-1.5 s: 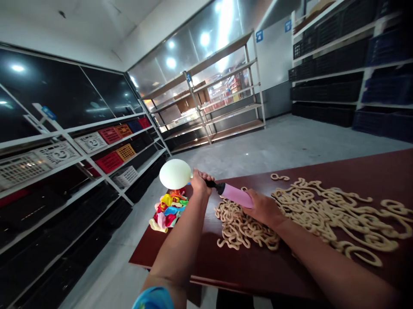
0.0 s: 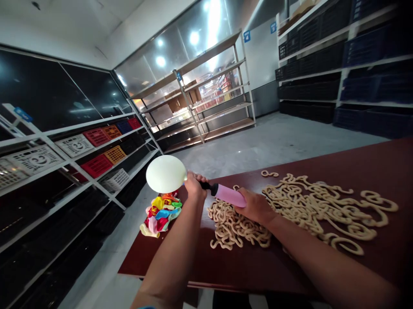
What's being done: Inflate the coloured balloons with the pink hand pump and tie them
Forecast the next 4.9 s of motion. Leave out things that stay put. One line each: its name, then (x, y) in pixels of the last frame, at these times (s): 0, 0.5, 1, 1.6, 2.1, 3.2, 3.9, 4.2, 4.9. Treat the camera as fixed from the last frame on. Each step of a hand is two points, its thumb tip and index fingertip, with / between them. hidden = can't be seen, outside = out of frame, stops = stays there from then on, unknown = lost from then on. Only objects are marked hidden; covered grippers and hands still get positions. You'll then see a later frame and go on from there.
pale green balloon: (166, 173) (121, 168) (165, 177) (145, 177) (137, 172) (124, 175) (136, 171) (142, 176) (123, 172)
left hand: (189, 169)/(192, 178) (156, 161)/(157, 169) (190, 170)/(193, 180) (173, 165)/(175, 174) (168, 167)/(168, 176) (158, 166)/(160, 174) (168, 166)/(170, 172) (173, 167)/(175, 174) (159, 163)/(161, 170)

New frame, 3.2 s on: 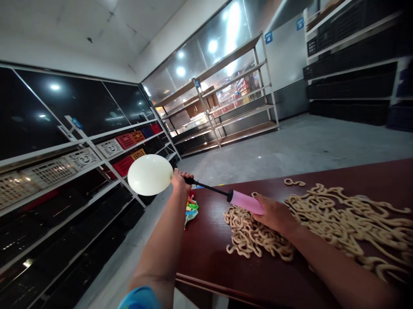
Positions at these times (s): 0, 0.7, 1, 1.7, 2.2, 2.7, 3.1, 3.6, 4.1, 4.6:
pale green balloon: (150, 174) (160, 172) (164, 177) (149, 172) (181, 179) (159, 176) (178, 178) (162, 181) (162, 171) (180, 184)
left hand: (179, 168)/(180, 175) (187, 169)/(189, 174) (192, 170)/(193, 176) (179, 165)/(180, 172) (208, 175)/(210, 183) (187, 170)/(189, 177) (207, 176)/(208, 183) (192, 173)/(193, 180) (192, 168)/(193, 176) (209, 179)/(209, 187)

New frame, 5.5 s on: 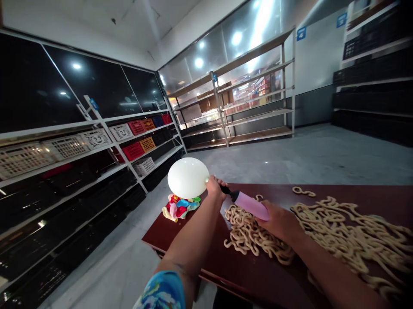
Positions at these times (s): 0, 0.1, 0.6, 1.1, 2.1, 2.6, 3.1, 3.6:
pink hand pump: (245, 203) (245, 201) (247, 204) (282, 219) (327, 236) stops
pale green balloon: (188, 178) (181, 170) (184, 180) (191, 184) (254, 171) (281, 174) (229, 160) (223, 172)
left hand: (215, 174)/(214, 181) (208, 169)/(207, 176) (211, 173)/(211, 181) (224, 180)/(228, 188) unknown
right hand: (260, 216)/(261, 206) (259, 215)/(261, 204) (261, 216)/(262, 207) (252, 216)/(249, 195) (254, 212)/(249, 201) (263, 203)/(257, 206) (240, 206)/(239, 204) (234, 201)/(236, 202)

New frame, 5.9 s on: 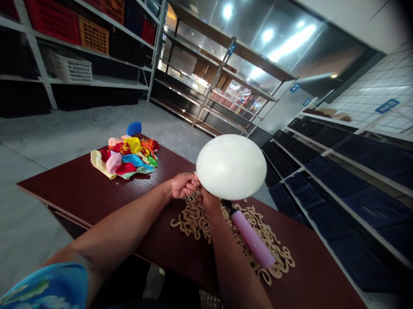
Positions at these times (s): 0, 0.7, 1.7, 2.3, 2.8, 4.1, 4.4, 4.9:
pale green balloon: (231, 167) (214, 162) (212, 160) (207, 163) (201, 165) hidden hidden hidden
beige S-shaped hook: (196, 181) (200, 181) (204, 183) (200, 188) (205, 192) hidden hidden hidden
left hand: (199, 180)/(194, 181) (200, 178)/(200, 185) (203, 179)/(203, 186) (204, 180)/(202, 191) (209, 191)/(200, 197) (163, 161)/(158, 155) (163, 162)/(161, 160) (166, 162)/(162, 159)
right hand: (201, 183)/(196, 187) (203, 187)/(199, 184) (209, 182)/(206, 184) (206, 184)/(204, 185) (215, 183)/(213, 185) (201, 188)/(199, 183) stops

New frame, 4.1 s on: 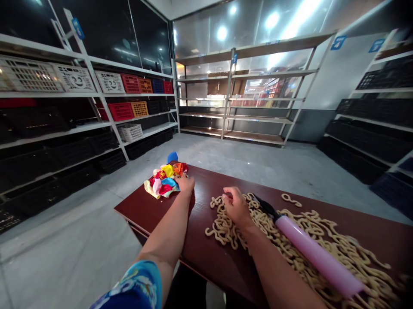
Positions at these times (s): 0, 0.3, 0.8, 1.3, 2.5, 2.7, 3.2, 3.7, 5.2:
pink hand pump: (303, 243) (303, 243) (303, 243) (303, 243) (303, 243) (303, 243) (281, 230) (244, 217) (240, 192)
orange balloon: (179, 169) (180, 168) (184, 169) (199, 175) (216, 193) (211, 188) (204, 182) (202, 180) (177, 126)
left hand: (191, 178)/(188, 174) (191, 179)/(191, 178) (194, 178)/(191, 176) (202, 174)/(201, 168) (219, 179)/(229, 191) (215, 180)/(219, 176) (207, 175)/(208, 169) (213, 178)/(213, 172) (195, 133)/(194, 139)
right hand: (226, 195)/(224, 190) (226, 196)/(223, 191) (225, 196)/(223, 192) (226, 196)/(223, 191) (224, 199)/(216, 194) (250, 200)/(246, 189) (286, 246)/(286, 227) (250, 234)/(251, 214) (247, 209)/(252, 200)

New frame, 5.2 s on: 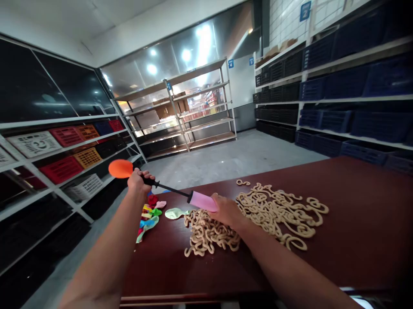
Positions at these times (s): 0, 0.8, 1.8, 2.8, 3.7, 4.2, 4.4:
orange balloon: (121, 169) (116, 157) (120, 155) (142, 163) (146, 172) (109, 162) (136, 168)
left hand: (142, 168)/(141, 174) (144, 154)/(145, 163) (148, 155)/(151, 164) (167, 164)/(170, 173) (171, 171)/(174, 180) (146, 162)/(148, 170) (163, 167)/(167, 176)

